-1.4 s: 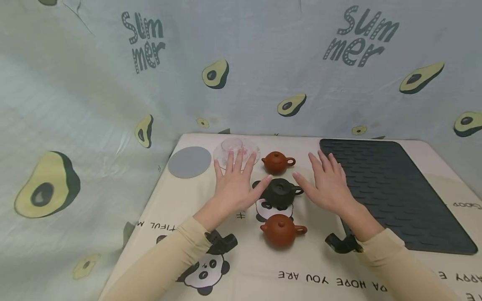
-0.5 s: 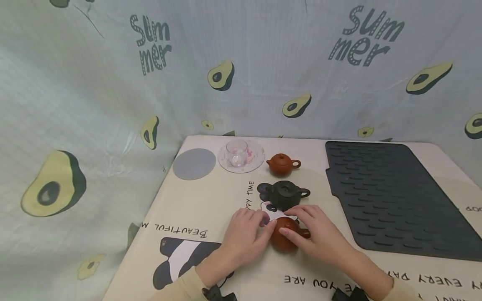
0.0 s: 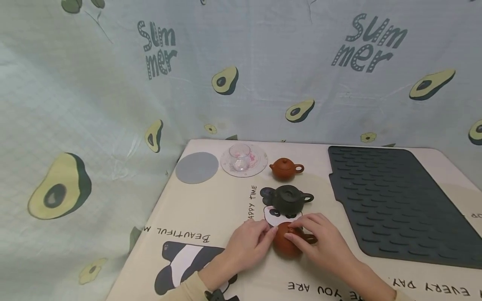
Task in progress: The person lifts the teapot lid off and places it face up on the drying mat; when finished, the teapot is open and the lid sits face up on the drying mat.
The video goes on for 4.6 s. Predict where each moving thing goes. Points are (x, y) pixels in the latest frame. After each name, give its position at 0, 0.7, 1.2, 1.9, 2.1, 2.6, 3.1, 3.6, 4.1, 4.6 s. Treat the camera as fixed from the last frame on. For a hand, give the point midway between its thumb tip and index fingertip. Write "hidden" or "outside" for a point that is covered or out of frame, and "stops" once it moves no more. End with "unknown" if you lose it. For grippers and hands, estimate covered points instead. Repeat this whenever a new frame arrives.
reddish-brown clay teapot lid: (289, 231) (289, 232) (305, 222) (313, 222) (317, 221) (326, 220) (332, 226) (342, 226) (363, 218) (384, 206)
right hand: (285, 233) (287, 230) (303, 215) (316, 213) (320, 212) (328, 212) (325, 216) (328, 221) (346, 214) (370, 202)

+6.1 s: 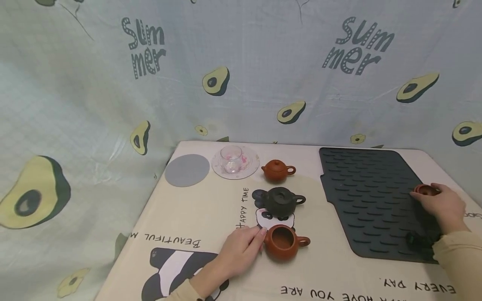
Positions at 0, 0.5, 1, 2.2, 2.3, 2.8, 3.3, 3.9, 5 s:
left hand: (259, 239) (261, 238) (260, 239) (260, 239) (260, 238) (259, 234) (252, 214) (256, 193) (258, 197)
right hand: (424, 189) (430, 189) (433, 188) (321, 171) (314, 171) (293, 179) (285, 185) (280, 191) (279, 195)

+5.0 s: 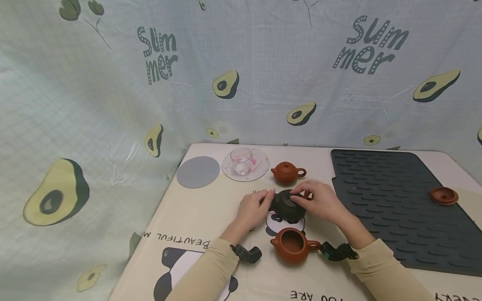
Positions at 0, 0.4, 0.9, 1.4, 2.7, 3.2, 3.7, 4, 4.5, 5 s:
dark green teapot lid: (289, 198) (289, 197) (291, 192) (304, 175) (316, 165) (324, 163) (330, 164) (341, 166) (359, 164) (384, 162)
right hand: (289, 198) (290, 197) (293, 190) (304, 174) (319, 161) (326, 160) (328, 159) (332, 157) (348, 162) (375, 158)

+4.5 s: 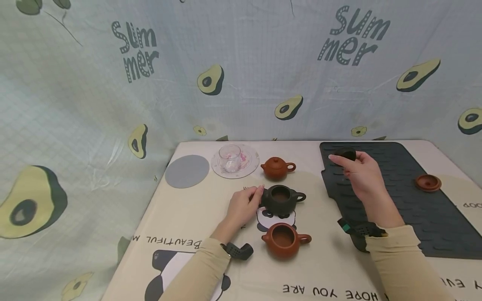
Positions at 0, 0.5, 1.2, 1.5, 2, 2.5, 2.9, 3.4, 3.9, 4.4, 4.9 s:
dark green teapot lid: (346, 156) (369, 153) (384, 165) (386, 173) (385, 177) stops
right hand: (335, 155) (362, 150) (384, 162) (386, 171) (386, 176) (386, 177) (387, 174) (386, 163) (367, 154) (334, 157) (307, 167)

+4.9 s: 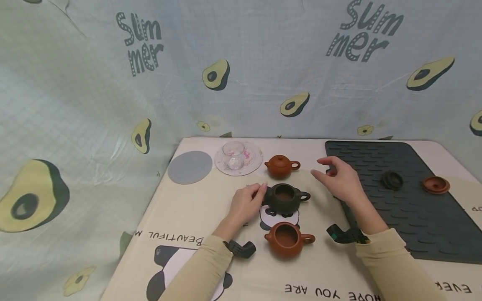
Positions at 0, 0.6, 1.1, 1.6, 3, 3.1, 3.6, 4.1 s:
reddish-brown clay teapot lid: (279, 161) (279, 161) (279, 161) (279, 161) (280, 159) (280, 158) (286, 153) (301, 154)
left hand: (261, 192) (264, 181) (264, 170) (262, 165) stops
right hand: (313, 166) (297, 169) (288, 162) (279, 157) (278, 156) (279, 155) (285, 148) (301, 149)

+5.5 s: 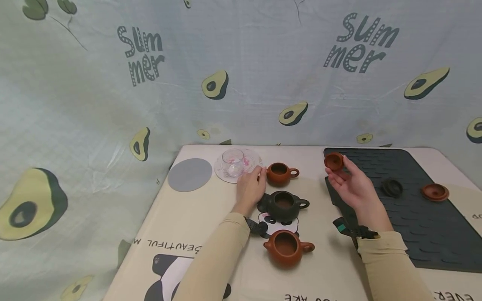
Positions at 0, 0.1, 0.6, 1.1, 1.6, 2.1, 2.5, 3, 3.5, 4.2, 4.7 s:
reddish-brown clay teapot lid: (334, 161) (338, 162) (351, 161) (359, 165) (362, 170) (362, 173) (360, 174) (357, 179) (354, 181) (354, 183) (351, 187)
right hand: (339, 158) (343, 158) (359, 157) (359, 161) (349, 166) (354, 170) (358, 172) (356, 178) (352, 181) (352, 182) (350, 172)

